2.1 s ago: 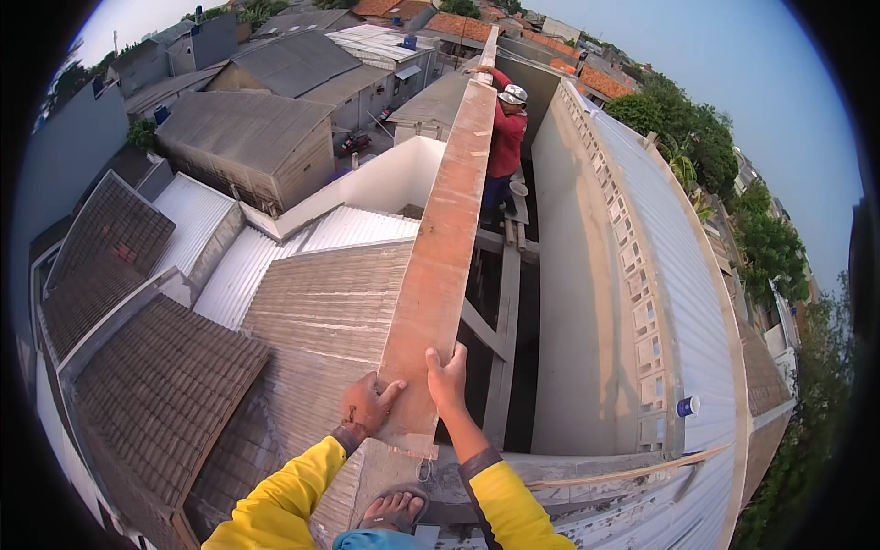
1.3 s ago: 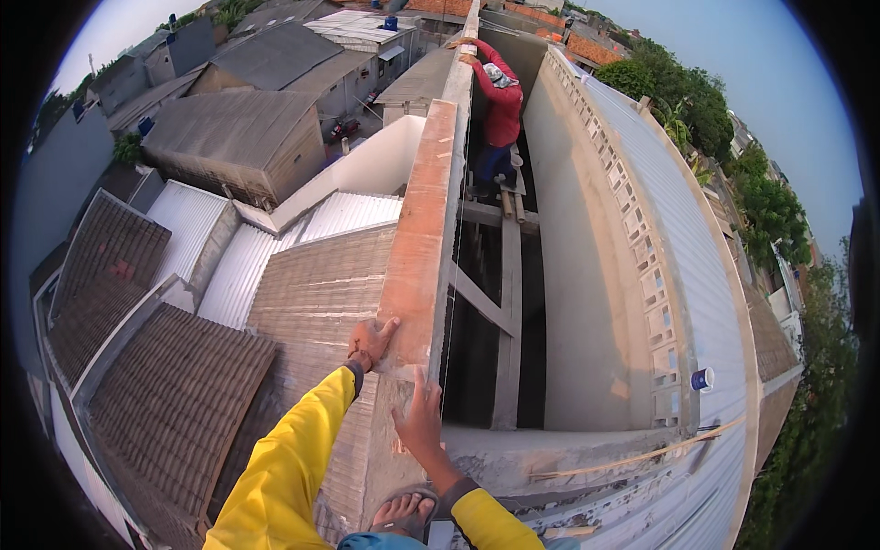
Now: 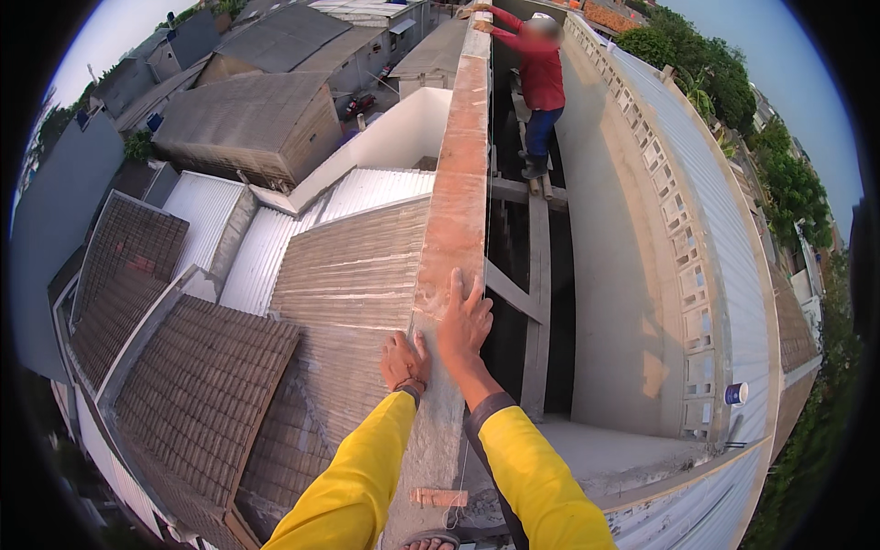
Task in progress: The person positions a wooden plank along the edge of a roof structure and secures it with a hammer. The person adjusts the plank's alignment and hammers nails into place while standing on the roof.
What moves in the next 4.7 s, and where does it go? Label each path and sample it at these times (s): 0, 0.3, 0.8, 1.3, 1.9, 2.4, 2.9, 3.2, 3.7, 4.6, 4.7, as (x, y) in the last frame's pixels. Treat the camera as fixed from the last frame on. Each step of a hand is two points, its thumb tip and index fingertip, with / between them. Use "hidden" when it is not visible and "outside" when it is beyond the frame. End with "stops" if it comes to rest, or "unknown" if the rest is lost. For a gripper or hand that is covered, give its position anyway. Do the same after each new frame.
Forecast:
reddish-brown wooden plank: (459, 179) (467, 150) (470, 132) (470, 122) (470, 120) (470, 118) stops
left hand: (418, 335)/(404, 342) (415, 339)/(399, 346) (418, 347)/(401, 350) (419, 351)/(403, 353) (420, 350)/(401, 351) (421, 351)/(404, 353) stops
right hand: (453, 311)/(460, 272) (459, 266)/(465, 233) (467, 225)/(470, 196) (452, 233)/(469, 188) (449, 229)/(450, 207) (452, 212)/(451, 195) (428, 241)/(450, 215) (424, 221)/(457, 199) (429, 208)/(458, 181) (448, 190)/(480, 176) (444, 183)/(479, 171)

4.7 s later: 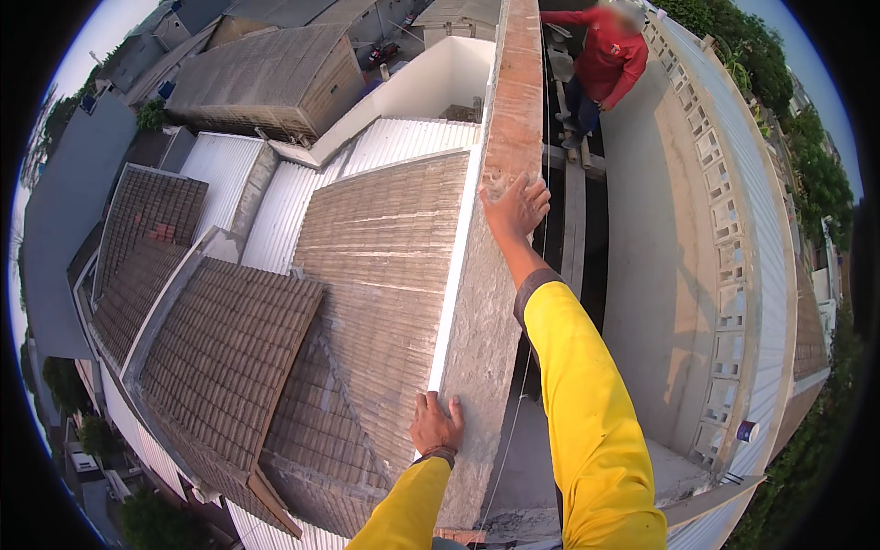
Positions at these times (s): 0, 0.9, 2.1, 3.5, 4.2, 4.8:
reddish-brown wooden plank: (517, 95) hidden (512, 129) (520, 66) (525, 40) (527, 39)
left hand: (454, 400)/(434, 395) (453, 399)/(430, 397) (446, 394)/(428, 393) (462, 290)/(450, 303) stops
right hand: (484, 190)/(529, 175) (472, 220)/(505, 189) (470, 222)/(502, 190) (484, 179)/(526, 164) (505, 109)/(539, 103) (483, 126)/(516, 112)

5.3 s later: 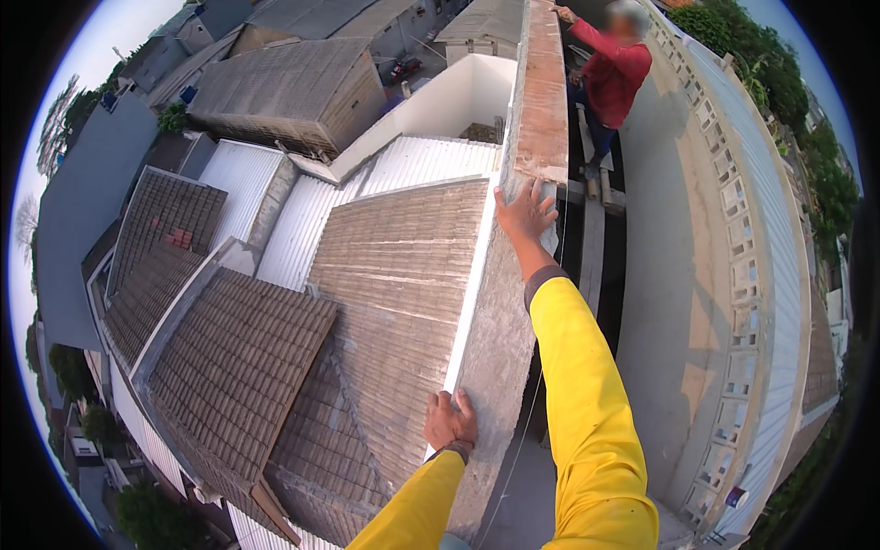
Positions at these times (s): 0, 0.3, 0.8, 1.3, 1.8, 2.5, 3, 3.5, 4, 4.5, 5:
left hand: (461, 392)/(451, 399) (461, 392)/(450, 398) (460, 392)/(450, 397) (460, 391)/(449, 397) (460, 391)/(449, 397) (458, 388)/(446, 392) (455, 383)/(443, 386) (455, 383)/(443, 387) (453, 382)/(440, 385) stops
right hand: (497, 191)/(535, 179) (498, 213)/(527, 191) (501, 222)/(520, 200) (501, 222)/(519, 200) (501, 222)/(519, 201) (484, 263)/(505, 237) (468, 442)/(483, 424) (462, 444)/(476, 423) (456, 443)/(471, 422) stops

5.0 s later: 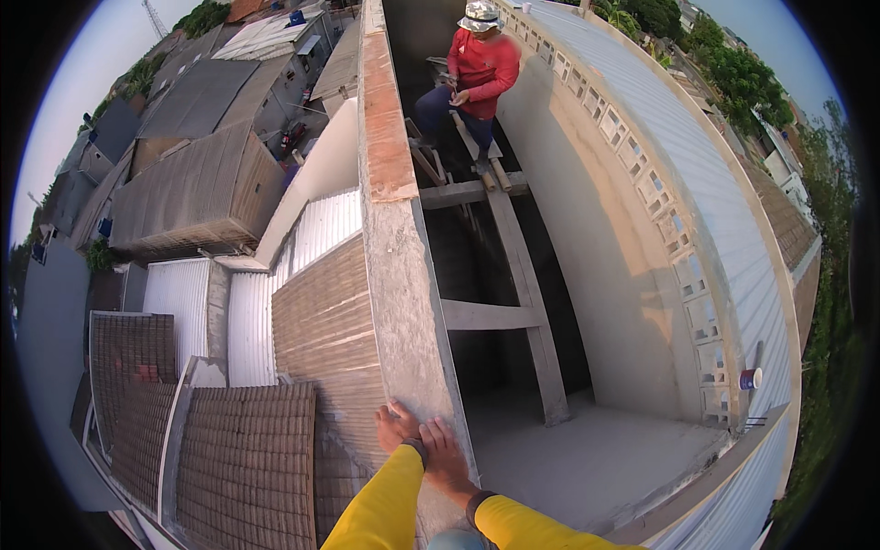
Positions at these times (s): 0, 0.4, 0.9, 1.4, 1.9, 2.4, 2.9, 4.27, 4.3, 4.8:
left hand: (392, 401)/(385, 409) (394, 402)/(386, 409) (394, 401)/(384, 408) (392, 399)/(382, 406) (385, 392)/(376, 400) (380, 368)/(367, 380) (403, 513)/(386, 504) (401, 494)/(380, 494) (400, 495)/(379, 494) (393, 506)/(380, 495)
right hand: (418, 452)/(423, 427) (420, 453)/(424, 427) (421, 451)/(426, 427) (419, 450)/(424, 425) (413, 446)/(419, 421) (421, 509)/(427, 486) (416, 502)/(421, 476) outside outside outside

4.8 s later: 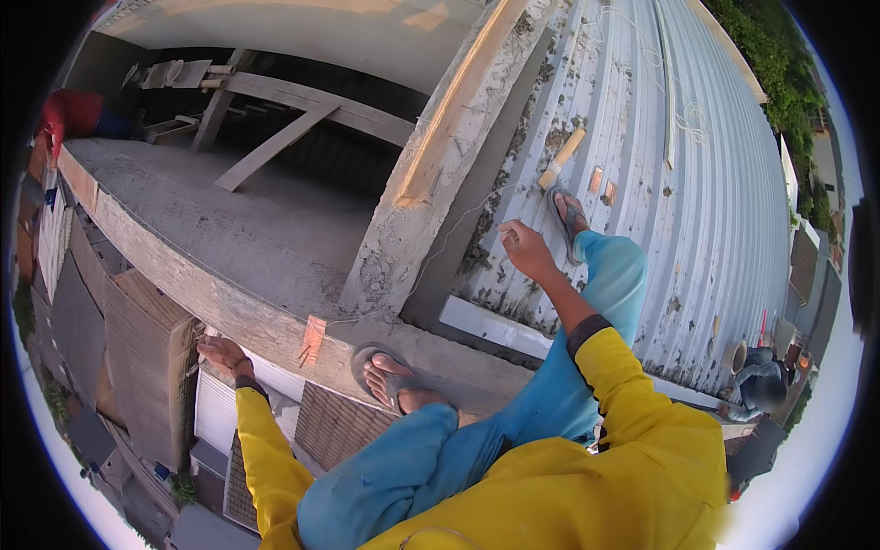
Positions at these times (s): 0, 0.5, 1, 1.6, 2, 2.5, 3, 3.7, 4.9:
light plywood board with nails: (457, 94) (457, 94) (462, 61) (465, 28) (456, 42) (487, 15) (496, 6) (471, 101) (561, 57)
left hand: (206, 333)/(205, 335) (389, 249)/(394, 241) (407, 235)/(403, 229) (417, 240)/(412, 235) (406, 235)/(392, 208) (378, 227)/(369, 183) (422, 190)/(410, 174) (418, 180)/(410, 175) (448, 182)/(426, 175)
right hand: (501, 237)/(499, 232) (407, 146)/(462, 128) (412, 161)/(456, 128) (419, 154)/(462, 120) (420, 155)/(458, 120) (414, 151)/(455, 123) (408, 147)/(453, 123) (405, 142)/(455, 122) (483, 109)/(465, 103)

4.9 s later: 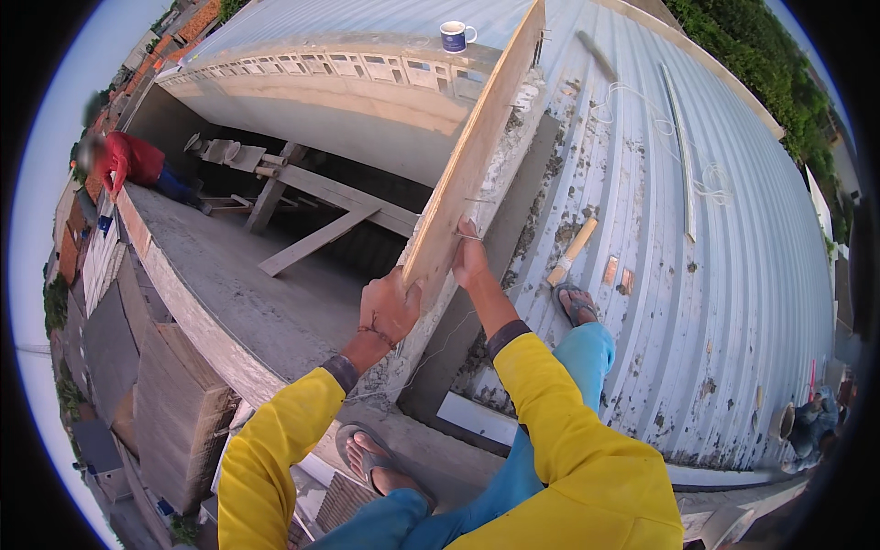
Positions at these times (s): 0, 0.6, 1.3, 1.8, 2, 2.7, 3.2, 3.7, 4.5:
light plywood board with nails: (474, 151) (419, 212) (413, 309) (434, 301) (450, 291) (460, 294) (453, 295) (434, 323) (394, 288)
left hand: (418, 284)/(403, 278) (303, 422)/(296, 408) (352, 448)/(341, 438) (388, 452)/(374, 420) (404, 453)/(387, 414) (406, 457)/(395, 415) (399, 460)/(390, 416) (389, 467)/(391, 427) (270, 529)/(265, 423)
right hand: (461, 213)/(451, 209) (372, 332)/(381, 319) (431, 367)/(425, 376) (427, 396)/(420, 395) (430, 399)/(422, 393) (426, 409)/(424, 403) (416, 408)/(417, 406) (426, 408)/(429, 407) (379, 403)/(381, 399)

